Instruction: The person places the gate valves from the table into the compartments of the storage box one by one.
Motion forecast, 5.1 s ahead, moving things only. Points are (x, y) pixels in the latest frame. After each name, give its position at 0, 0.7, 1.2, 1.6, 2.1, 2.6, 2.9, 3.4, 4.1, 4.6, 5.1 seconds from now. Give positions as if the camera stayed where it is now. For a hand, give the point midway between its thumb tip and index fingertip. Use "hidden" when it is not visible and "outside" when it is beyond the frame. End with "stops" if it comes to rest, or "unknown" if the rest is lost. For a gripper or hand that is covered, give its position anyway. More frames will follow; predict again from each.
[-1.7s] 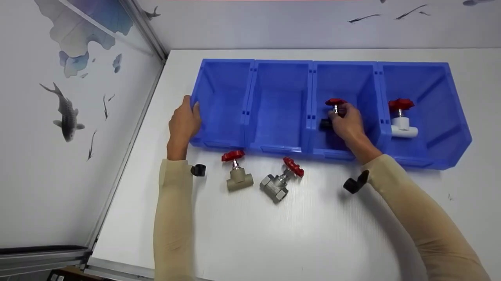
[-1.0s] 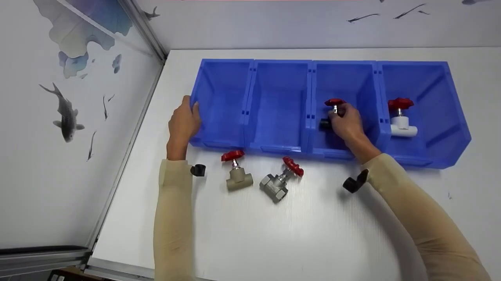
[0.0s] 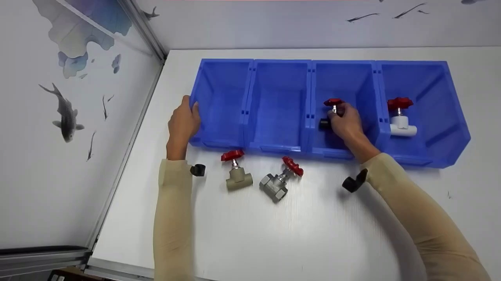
right hand: (334, 111) (335, 111) (335, 112) (335, 112) (338, 111) (335, 110) (336, 110) (347, 102) (376, 99) (381, 105) (380, 107)

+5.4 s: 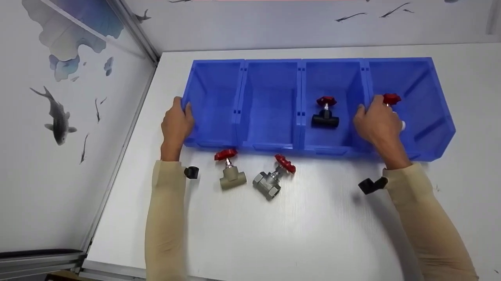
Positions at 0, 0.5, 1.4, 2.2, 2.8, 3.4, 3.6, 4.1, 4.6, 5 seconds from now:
left hand: (192, 104) (192, 104) (193, 109) (231, 134) (255, 150) (270, 161) (273, 164) (279, 168) (282, 169) (286, 173)

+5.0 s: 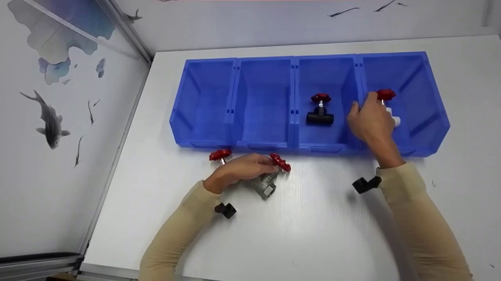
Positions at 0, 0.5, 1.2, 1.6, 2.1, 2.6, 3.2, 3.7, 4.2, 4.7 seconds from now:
silver metal gate valve with red handwheel: (268, 176) (268, 177) (268, 177) (269, 178) (269, 179) (270, 177) (269, 175) (269, 174) (267, 172) (265, 164)
left hand: (281, 172) (281, 174) (280, 177) (278, 179) (280, 179) (280, 173) (279, 170) (278, 169) (277, 166) (274, 158)

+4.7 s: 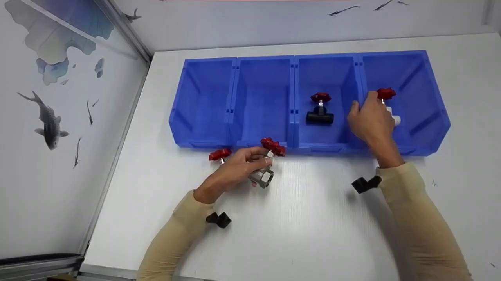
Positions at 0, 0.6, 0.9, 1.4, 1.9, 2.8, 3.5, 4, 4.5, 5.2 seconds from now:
silver metal gate valve with red handwheel: (265, 164) (264, 150) (264, 140) (264, 129) (264, 122) (265, 115) (267, 114) stops
left hand: (274, 158) (274, 143) (272, 134) (271, 123) (271, 115) (273, 108) (275, 107) stops

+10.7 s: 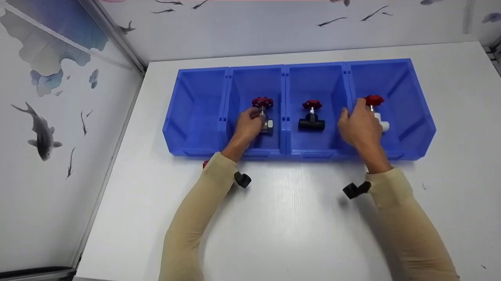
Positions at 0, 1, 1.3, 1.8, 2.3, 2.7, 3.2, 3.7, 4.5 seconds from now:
beige gate valve with red handwheel: (206, 164) (206, 164) (206, 164) (206, 164) (206, 164) (206, 164) (217, 180) stops
left hand: (265, 113) (262, 126) (264, 132) (256, 142) (241, 148) (233, 151) (225, 157) (216, 166) (210, 175)

